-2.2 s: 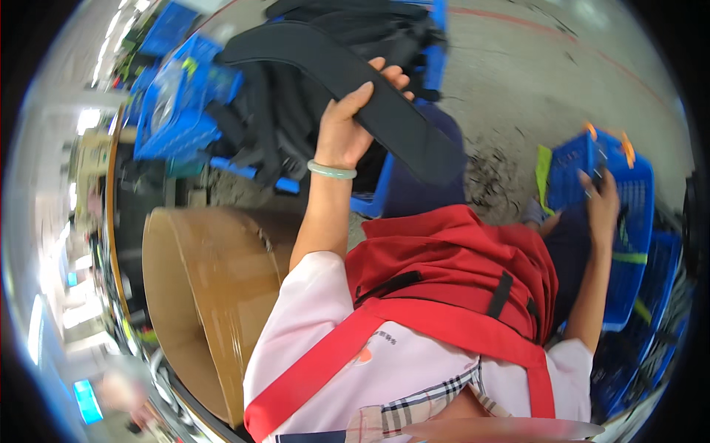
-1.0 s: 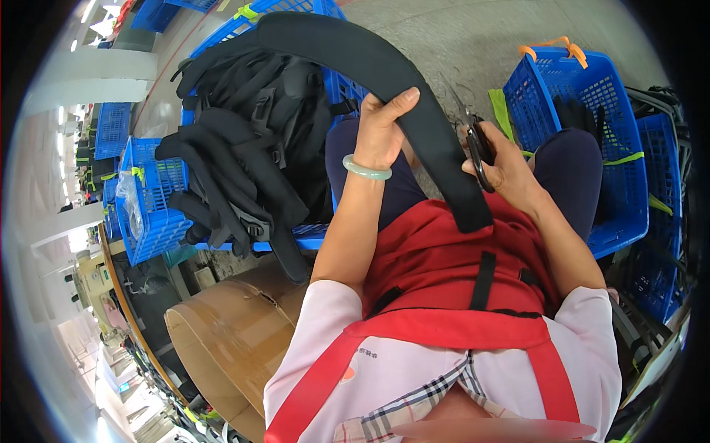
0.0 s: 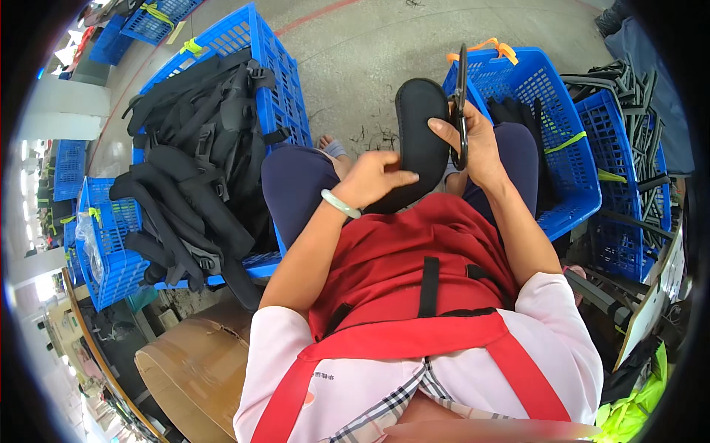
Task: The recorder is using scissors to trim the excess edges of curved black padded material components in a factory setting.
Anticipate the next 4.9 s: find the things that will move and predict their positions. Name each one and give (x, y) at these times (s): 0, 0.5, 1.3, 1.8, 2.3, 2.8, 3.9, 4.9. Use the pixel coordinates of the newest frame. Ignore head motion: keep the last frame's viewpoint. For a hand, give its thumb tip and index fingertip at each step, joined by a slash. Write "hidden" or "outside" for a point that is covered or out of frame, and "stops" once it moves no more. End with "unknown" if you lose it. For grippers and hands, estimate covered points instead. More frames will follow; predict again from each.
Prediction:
black-handled scissors: (460, 109) (575, 114) (515, 133) (389, 149) (411, 174) (410, 173) (403, 163) (404, 162)
curved black padded strap: (423, 150) (467, 109) (333, 118) (319, 95) (310, 102) (312, 105) (329, 103) (321, 104)
left hand: (412, 180)/(410, 170) (365, 132)/(349, 119) (334, 123)/(327, 116) (363, 138)/(359, 127) (353, 139)/(349, 120) (359, 145)/(354, 127) (352, 134)/(349, 121) (360, 141)/(355, 129)
right hand: (431, 122)/(439, 116) (542, 98)/(544, 92) (479, 143)/(486, 135) (370, 173)/(384, 164) (405, 218)/(419, 179) (403, 209)/(419, 185) (395, 191)/(407, 167) (401, 191)/(411, 163)

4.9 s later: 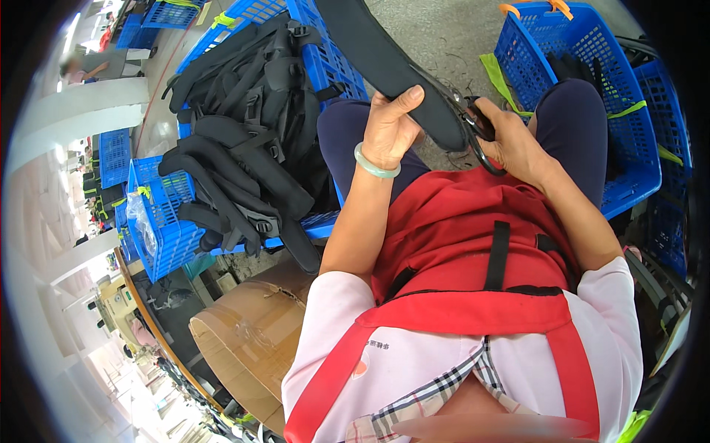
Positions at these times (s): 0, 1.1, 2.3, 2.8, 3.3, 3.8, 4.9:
curved black padded strap: (372, 53) (372, 54) (380, 57) (390, 65) (389, 63) (403, 72) (399, 76)
right hand: (467, 146)/(475, 115) (471, 146)/(476, 111) (471, 133)/(476, 114) (475, 131)/(481, 112) (472, 131)/(479, 110) (473, 131)/(481, 115) (481, 143)/(477, 107)

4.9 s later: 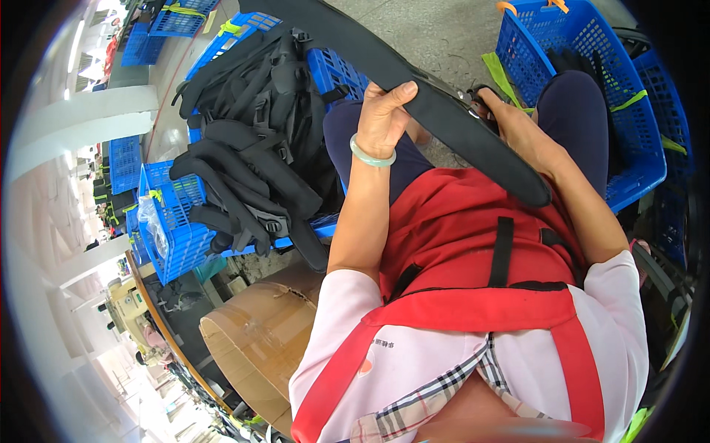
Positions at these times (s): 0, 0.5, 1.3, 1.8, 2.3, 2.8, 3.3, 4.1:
black-handled scissors: (472, 100) (471, 102) (539, 89) (628, 90) (608, 119) (569, 31) (529, 53) (468, 81)
curved black padded strap: (399, 75) (403, 79) (434, 86) (589, 68) (586, 83) hidden hidden hidden
curved black padded strap: hidden hidden hidden hidden hidden (231, 166) (228, 206) (355, 60)
left hand: (408, 88)/(405, 72) (420, 91)/(411, 79) (437, 85)/(437, 76) (428, 81)/(442, 74) (453, 98)/(458, 89) (279, 152)/(265, 146) (213, 215)/(226, 189) (410, 86)/(407, 74)
right hand: (483, 137)/(477, 102) (478, 133)/(477, 110) (512, 91)/(519, 77) (612, 76)/(609, 83) (597, 103)/(596, 104) (565, 48)/(565, 38) (529, 69)/(526, 51) (456, 110)/(466, 103)

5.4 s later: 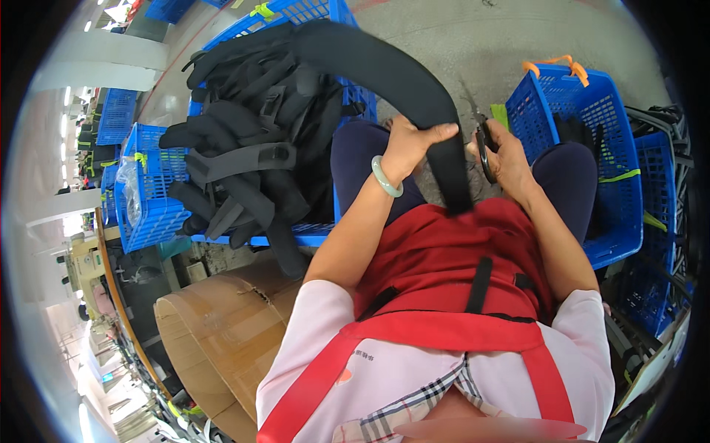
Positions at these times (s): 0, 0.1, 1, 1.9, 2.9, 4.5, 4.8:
black-handled scissors: (481, 133) (504, 120) (514, 148) (526, 175) (538, 176) (546, 164) (545, 157)
curved black padded strap: (405, 83) (447, 101) (462, 167) (464, 179) (469, 191) (469, 204) (472, 206)
left hand: (456, 134)/(451, 124) (470, 163)/(465, 150) (467, 134)/(471, 131) (475, 144)/(478, 142) (487, 163)/(493, 155) (495, 178)/(503, 171) (497, 184)/(506, 175)
right hand: (467, 147)/(476, 139) (482, 134)/(490, 125) (505, 184)/(522, 154) (516, 202)/(532, 178) (534, 213)/(548, 181) (548, 199)/(562, 161) (552, 188)/(558, 146)

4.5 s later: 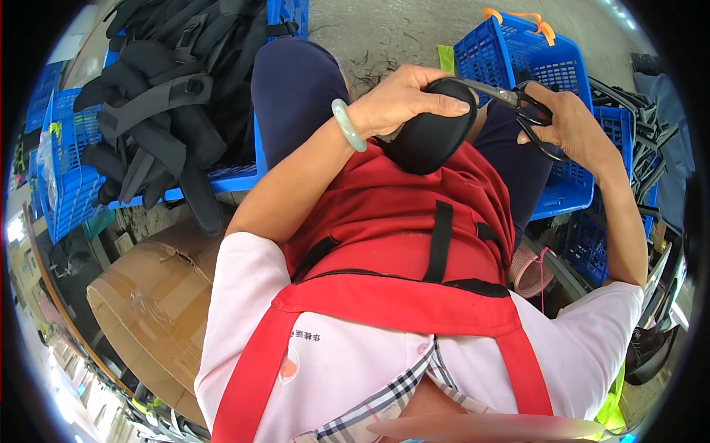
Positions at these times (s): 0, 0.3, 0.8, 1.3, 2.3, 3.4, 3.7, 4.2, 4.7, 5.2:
black-handled scissors: (519, 103) (519, 95) (479, 76) (579, 67) (444, 87) (454, 103) (447, 100) (444, 104) (433, 100) (427, 97)
curved black padded strap: (433, 131) (435, 134) (438, 118) outside outside outside outside outside (350, 6) (340, 1)
left hand: (462, 107)/(469, 101) (464, 114)/(472, 107) (466, 93)/(466, 81) (458, 64)/(465, 65) (383, 27)/(375, 7) (391, 56)/(386, 42) (385, 50)/(379, 36) (392, 67)/(386, 48) (385, 51)/(383, 39) (388, 56)/(384, 44)
right hand: (520, 139)/(537, 104) (525, 129)/(535, 88) (474, 108)/(482, 99) (532, 53)/(524, 64) (429, 137)/(429, 90) (441, 137)/(460, 119) (433, 140)/(453, 115) (430, 137)/(450, 120) (420, 139)/(438, 111) (415, 140)/(435, 112)

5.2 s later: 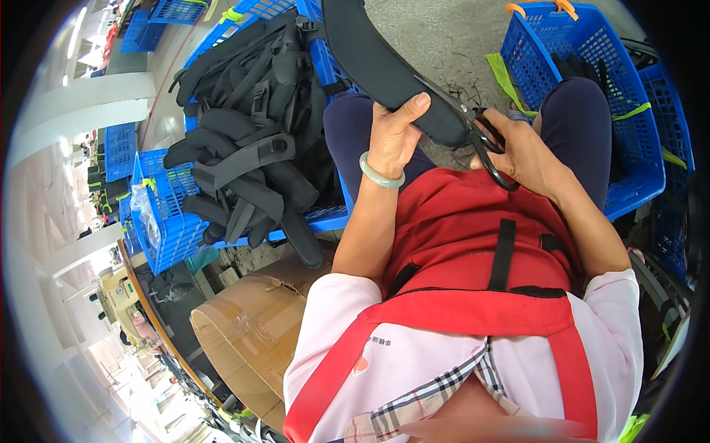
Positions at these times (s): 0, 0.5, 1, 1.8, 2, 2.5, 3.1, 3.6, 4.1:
black-handled scissors: (473, 124) (483, 126) (494, 114) (483, 129) (478, 116) (477, 118) (495, 118) (483, 118) (483, 115)
curved black padded strap: (368, 61) (377, 60) (377, 65) (391, 64) (394, 62) (408, 52) (427, 109) (421, 102) (428, 107)
left hand: (425, 98)/(418, 88) (413, 89)/(413, 76) (412, 89)/(406, 77) (431, 104)/(426, 87) (438, 107)/(433, 90) (441, 96)/(433, 81) (417, 94)/(419, 81) (436, 109)/(428, 93) (422, 93)/(419, 80)
right hand: (469, 167)/(485, 135) (470, 151)/(478, 135) (481, 152)/(493, 127) (489, 156)/(490, 141) (490, 144)/(491, 128) (482, 140)/(486, 125) (497, 145)/(498, 125) (486, 155)/(489, 130) (481, 147)/(489, 125)

